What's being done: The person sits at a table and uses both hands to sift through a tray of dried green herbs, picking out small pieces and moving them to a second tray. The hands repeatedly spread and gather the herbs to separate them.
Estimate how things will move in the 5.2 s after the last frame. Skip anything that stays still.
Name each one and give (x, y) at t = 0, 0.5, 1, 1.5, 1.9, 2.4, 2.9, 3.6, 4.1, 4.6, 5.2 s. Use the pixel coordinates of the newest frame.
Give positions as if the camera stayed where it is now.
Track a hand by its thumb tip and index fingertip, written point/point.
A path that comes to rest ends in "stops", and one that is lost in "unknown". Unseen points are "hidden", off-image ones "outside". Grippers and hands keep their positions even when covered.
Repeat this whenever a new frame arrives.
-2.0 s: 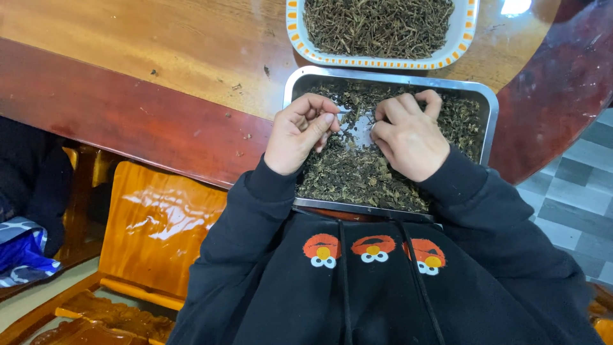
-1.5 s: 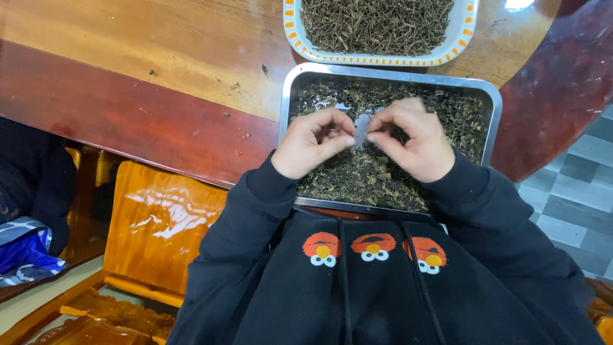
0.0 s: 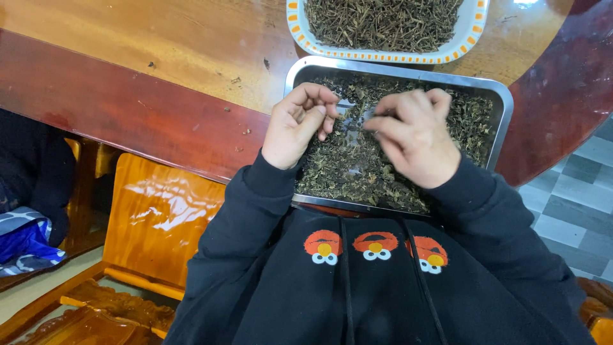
thin dried herb stem: (343, 105) (347, 119) (363, 136) (347, 105) (347, 106) (347, 106) (352, 121) hidden hidden hidden hidden
left hand: (325, 105)/(333, 98) (339, 117)/(347, 112) (362, 134)/(364, 136) (335, 107)/(336, 109) (338, 109)/(337, 111) (340, 111)/(340, 112) (346, 118)/(345, 113) (333, 116)/(346, 116) (354, 133)/(358, 127) (369, 151)/(369, 145) (325, 111)/(330, 112)
right hand: (378, 131)/(373, 130) (369, 135)/(376, 135) (368, 139)/(370, 136) (381, 141)/(388, 123) (380, 129)/(385, 120) (385, 127)/(392, 127) (373, 145)/(383, 140) (364, 138)/(369, 138) (383, 127)/(384, 123) (370, 143)/(375, 142) (409, 121)/(414, 106)

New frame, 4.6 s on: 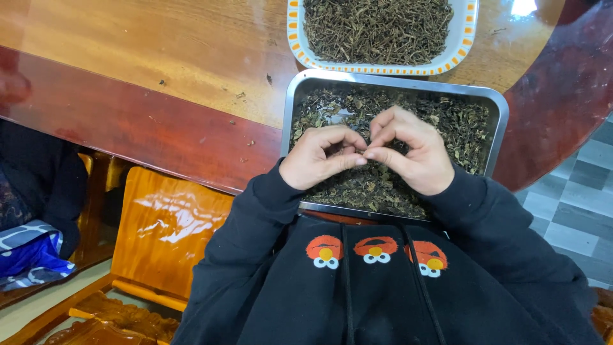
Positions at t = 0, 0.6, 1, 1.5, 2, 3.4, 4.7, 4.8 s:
left hand: (365, 157)/(365, 152) (323, 121)/(327, 122) (323, 121)/(332, 112) (322, 124)/(336, 120) (322, 126)/(328, 128) (332, 128)/(341, 128) stops
right hand: (365, 150)/(371, 149) (403, 129)/(407, 114) (381, 153)/(378, 138) (399, 136)/(398, 134) (399, 132)/(405, 133) (412, 144)/(413, 142) (392, 155)/(394, 150) (386, 150)/(386, 146)

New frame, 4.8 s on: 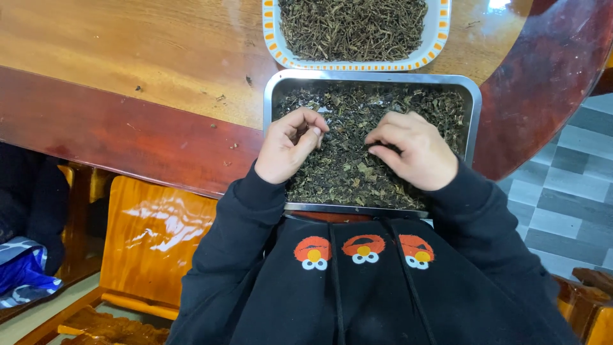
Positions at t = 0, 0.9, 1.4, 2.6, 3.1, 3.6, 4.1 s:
left hand: (318, 128)/(328, 128) (334, 138)/(343, 135) (332, 136)/(340, 137) (362, 143)/(364, 144) (360, 150)/(360, 146) (364, 150)/(360, 147) (342, 152)/(337, 151)
right hand: (371, 146)/(371, 143) (433, 98)/(431, 85) (403, 103)/(405, 101) (391, 118)/(389, 116) (391, 120)/(395, 115) (395, 117)/(388, 99) (398, 130)/(386, 127)

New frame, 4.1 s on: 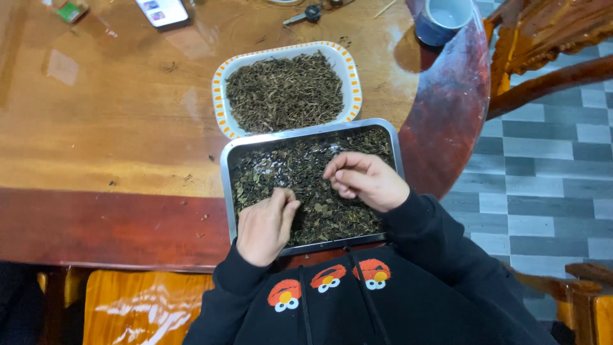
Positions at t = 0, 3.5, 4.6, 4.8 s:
steel tray of dried herbs: (313, 188) (302, 206) (325, 191) (323, 191)
left hand: (295, 203)/(291, 203) (237, 190)/(232, 179) (245, 188)/(239, 174) (244, 187)/(238, 172)
right hand: (336, 175)/(326, 175) (304, 186)/(303, 170) (307, 177)/(300, 178) (314, 182)/(317, 181)

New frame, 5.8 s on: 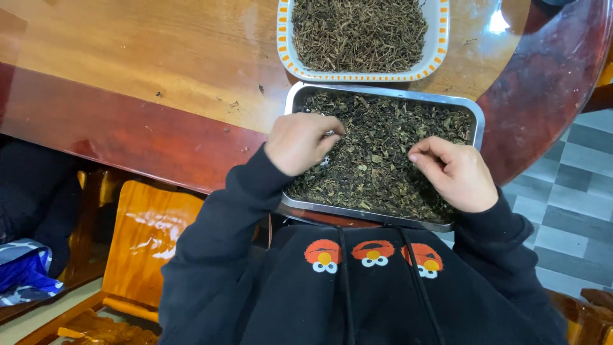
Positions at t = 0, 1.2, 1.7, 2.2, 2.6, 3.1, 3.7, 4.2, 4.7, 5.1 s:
left hand: (335, 132)/(341, 133) (306, 135)/(311, 140) (333, 137)/(331, 140) (332, 144)/(328, 150) (297, 135)/(291, 139) (268, 138)/(269, 137) (275, 147)/(274, 143) (319, 172)/(315, 168) (313, 181)/(314, 165) (299, 178)/(302, 170)
right hand: (414, 157)/(410, 157) (404, 146)/(402, 142) (443, 148)/(444, 145) (441, 152)/(444, 144) (382, 152)/(374, 150) (314, 152)/(320, 148) (348, 153)/(352, 154) (389, 169)/(387, 169) (396, 169)/(391, 169) (390, 172)/(378, 166)

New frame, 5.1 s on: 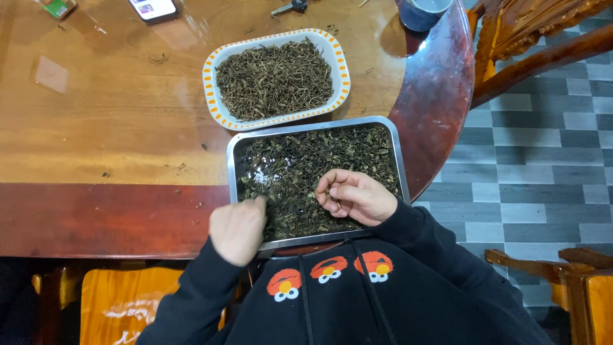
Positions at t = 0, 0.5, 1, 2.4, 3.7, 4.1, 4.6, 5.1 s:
left hand: (259, 220)/(258, 212) (265, 222)/(257, 205) (292, 177)/(286, 159) (262, 191)/(267, 193) (274, 188)/(273, 188) (282, 206)/(282, 202) stops
right hand: (330, 193)/(319, 190) (349, 187)/(338, 184) (352, 185)/(341, 183) (361, 185)/(355, 184) (371, 173)/(364, 176) (334, 188)/(333, 181) (340, 187)/(337, 176) (336, 189)/(336, 186)

